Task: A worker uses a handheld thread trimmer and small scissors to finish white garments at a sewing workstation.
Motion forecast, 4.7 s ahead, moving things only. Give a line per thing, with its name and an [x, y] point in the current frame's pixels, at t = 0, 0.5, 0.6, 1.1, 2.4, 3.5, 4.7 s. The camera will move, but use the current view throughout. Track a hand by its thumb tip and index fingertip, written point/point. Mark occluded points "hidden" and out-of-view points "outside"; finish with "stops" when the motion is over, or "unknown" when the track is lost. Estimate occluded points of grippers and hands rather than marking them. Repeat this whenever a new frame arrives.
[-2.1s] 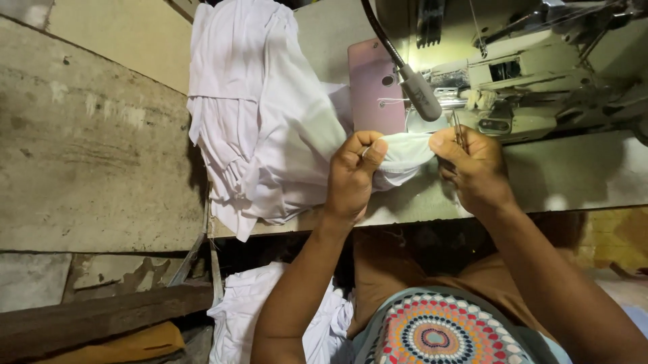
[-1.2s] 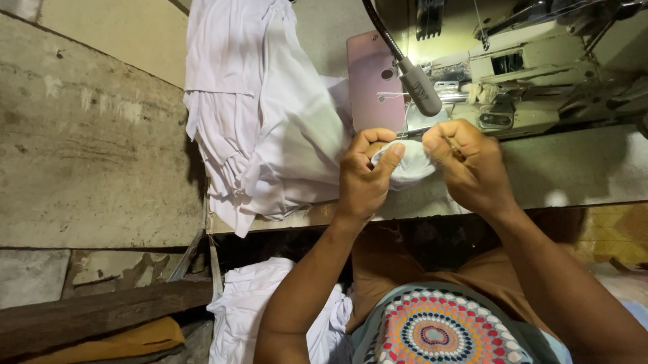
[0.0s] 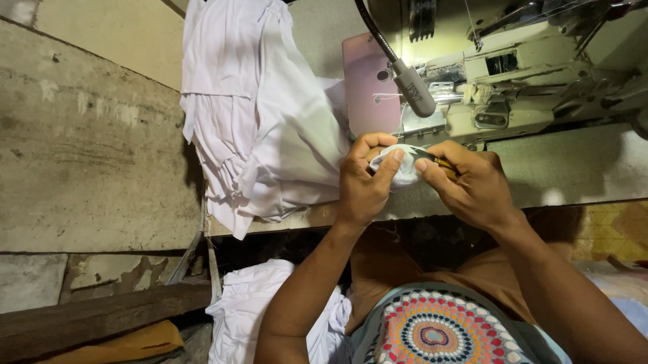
thread snips with yellow handle: [441, 164] [453, 160] [455, 147] [461, 120] [461, 154] [468, 132] [451, 154]
left hand: [402, 152]/[396, 143] [383, 150]/[380, 140] [379, 148]/[376, 139] [372, 121]/[379, 126] [399, 125]/[400, 117] [415, 150]/[411, 122] [403, 143]/[402, 140]
right hand: [424, 159]/[425, 168] [428, 160]/[426, 164] [431, 154]/[429, 160] [424, 130]/[428, 125] [431, 141]/[432, 156] [434, 137]/[436, 140] [426, 156]/[428, 156]

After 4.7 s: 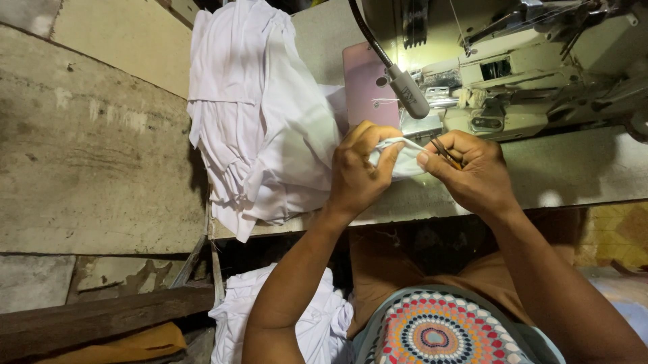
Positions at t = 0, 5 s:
white garment: [302, 133] [302, 152]
thread snips with yellow handle: [447, 154] [496, 183]
left hand: [400, 142]/[399, 139] [344, 316]/[341, 322]

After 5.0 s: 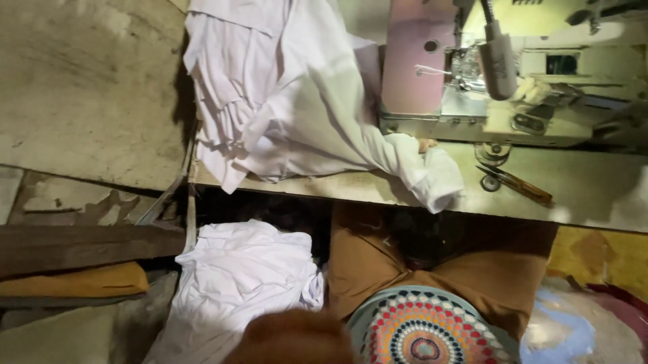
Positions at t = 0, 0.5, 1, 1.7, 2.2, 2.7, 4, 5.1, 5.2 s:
white garment: [319, 106] [319, 106] [319, 106] [330, 92] [348, 104] hidden [351, 174] [359, 123] [360, 122]
left hand: [322, 284]/[317, 289] [338, 223]/[336, 232] [391, 197]/[397, 195] [420, 133]/[416, 143] [339, 39]/[350, 29] unknown

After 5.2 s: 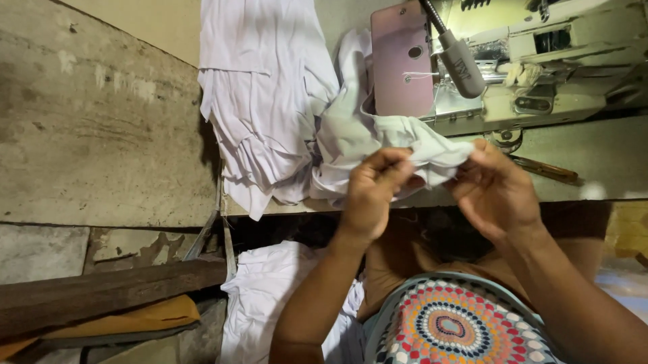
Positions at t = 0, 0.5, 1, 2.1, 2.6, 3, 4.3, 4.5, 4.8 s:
white garment: [362, 140] [368, 144] [357, 148] [360, 138] [388, 154] [387, 128] [381, 127] [385, 126] [390, 127]
left hand: [409, 165]/[408, 164] [364, 177]/[366, 168] [365, 193]/[376, 188] [366, 166]/[376, 158] [409, 78]/[408, 85] [408, 55]/[407, 68] [415, 52]/[418, 53] stops
right hand: [475, 155]/[475, 161] [441, 150]/[430, 158] [414, 191]/[416, 169] [429, 156]/[422, 148] [450, 130]/[439, 129] [458, 121]/[444, 112] unknown

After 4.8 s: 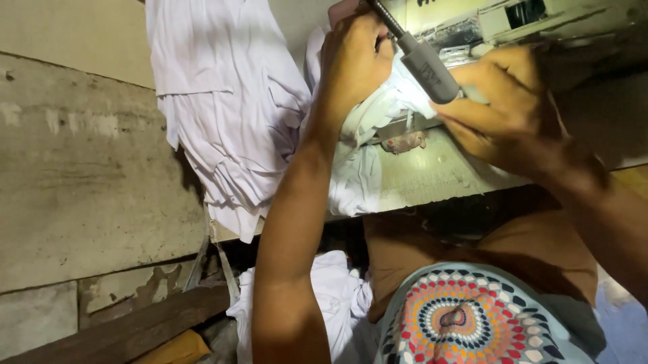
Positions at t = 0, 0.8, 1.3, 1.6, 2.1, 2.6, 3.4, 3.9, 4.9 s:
white garment: [364, 126] [366, 121] [365, 117] [361, 122] [348, 107] [303, 142] [281, 122] [288, 124] [324, 133]
left hand: [378, 41]/[381, 42] [378, 40]/[378, 40] [366, 145]/[344, 108] [346, 152]/[341, 128] [329, 138]/[315, 128] [383, 74]/[374, 82] [368, 88]/[351, 98] [372, 101]/[363, 100] [342, 92]/[343, 106]
right hand: [436, 105]/[439, 102] [449, 113]/[448, 114] [453, 97]/[448, 91] [406, 111]/[422, 110] [408, 138]/[409, 148] [424, 94]/[434, 111] [423, 94]/[415, 99] [413, 117]/[403, 113] [422, 76]/[412, 77]

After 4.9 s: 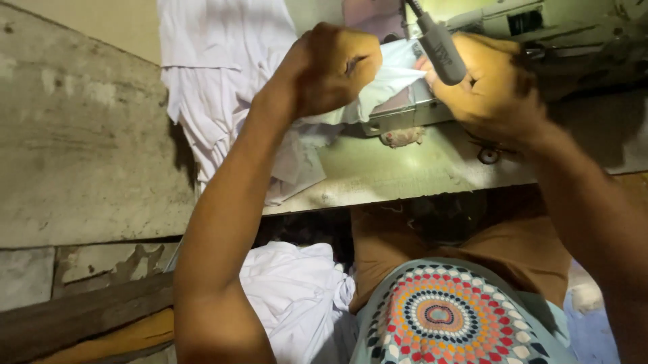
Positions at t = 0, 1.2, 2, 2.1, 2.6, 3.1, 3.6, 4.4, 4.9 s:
white garment: [334, 114] [298, 93] [297, 87] [327, 120] [303, 89] [371, 90] [333, 78] [308, 90] [310, 83]
left hand: [355, 78]/[355, 90] [390, 93]/[381, 103] [395, 66]/[388, 78] [383, 60]/[381, 62] [396, 80]/[386, 94] [374, 89]/[366, 81] [358, 103]/[356, 109] [399, 92]/[398, 99] [411, 83]/[401, 85]
right hand: [432, 68]/[423, 68] [426, 128]/[426, 124] [423, 110]/[422, 106] [424, 107]/[421, 105] [435, 120]/[430, 112] [437, 109]/[437, 102] [427, 119]/[420, 127] [426, 138]/[424, 137] [435, 122]/[437, 119]

